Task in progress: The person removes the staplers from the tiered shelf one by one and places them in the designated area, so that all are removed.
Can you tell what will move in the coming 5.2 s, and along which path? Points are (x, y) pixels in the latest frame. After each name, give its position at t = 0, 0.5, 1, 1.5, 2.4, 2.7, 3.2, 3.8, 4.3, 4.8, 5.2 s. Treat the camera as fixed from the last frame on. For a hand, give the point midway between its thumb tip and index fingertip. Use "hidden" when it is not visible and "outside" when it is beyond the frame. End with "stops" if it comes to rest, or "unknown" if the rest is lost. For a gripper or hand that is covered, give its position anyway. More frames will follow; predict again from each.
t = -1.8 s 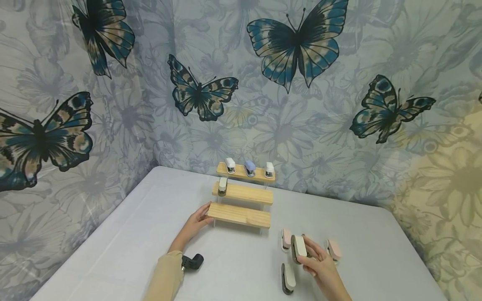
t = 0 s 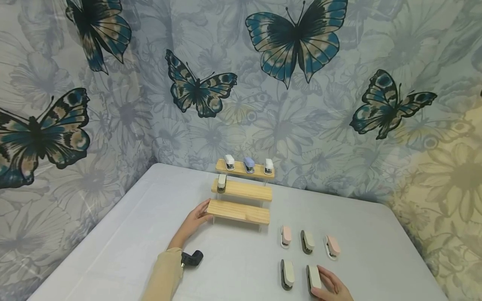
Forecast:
cream and gray stapler: (221, 182) (221, 182) (221, 182) (221, 182) (221, 182) (221, 182) (221, 182) (222, 182) (223, 183) (226, 188) (242, 190)
right hand: (321, 278) (322, 278) (327, 266) (309, 236) (270, 197) (258, 190) unknown

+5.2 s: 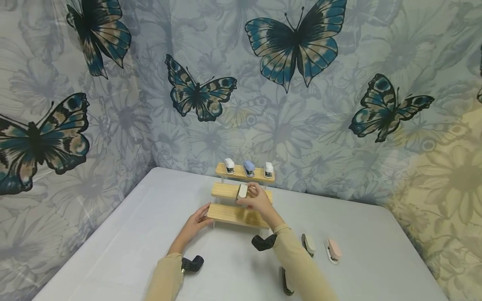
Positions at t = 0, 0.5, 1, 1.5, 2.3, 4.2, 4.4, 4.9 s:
cream and gray stapler: (242, 193) (267, 203) (281, 211) (306, 229) (336, 270) (347, 291) stops
right hand: (248, 192) (274, 201) (289, 210) (314, 228) (345, 268) (359, 289) (359, 290) (356, 287)

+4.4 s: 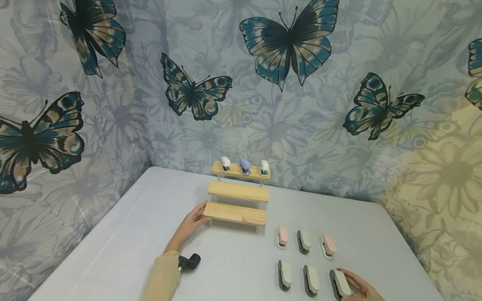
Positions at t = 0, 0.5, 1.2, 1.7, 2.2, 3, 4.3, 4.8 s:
white stapler: (264, 168) (264, 168) (264, 168) (264, 168) (264, 168) (265, 169) (268, 176) (273, 184)
right hand: (352, 284) (350, 281) (327, 225) (289, 187) (283, 175) (277, 166) (278, 175) (283, 184)

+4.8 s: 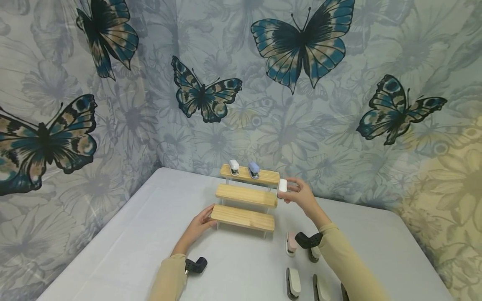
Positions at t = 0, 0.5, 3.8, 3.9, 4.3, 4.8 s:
white stapler: (282, 188) (291, 218) hidden hidden hidden hidden
right hand: (292, 188) (300, 217) unknown

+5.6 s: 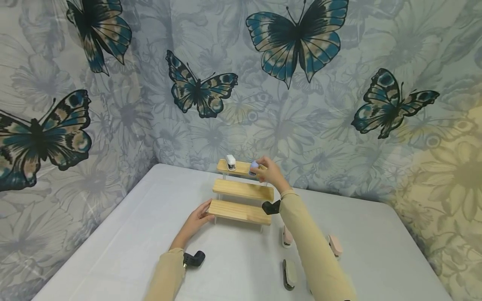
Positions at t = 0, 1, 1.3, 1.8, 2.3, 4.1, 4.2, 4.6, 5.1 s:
light blue stapler: (255, 168) (259, 173) (265, 178) (273, 199) (284, 227) hidden hidden hidden hidden
right hand: (260, 166) (270, 171) (277, 177) (285, 199) (294, 225) unknown

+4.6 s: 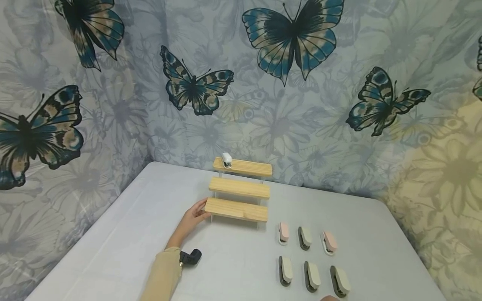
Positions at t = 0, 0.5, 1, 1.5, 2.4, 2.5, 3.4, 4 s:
white stapler: (227, 160) (227, 160) (227, 160) (227, 160) (227, 160) (227, 160) (230, 164) (234, 169)

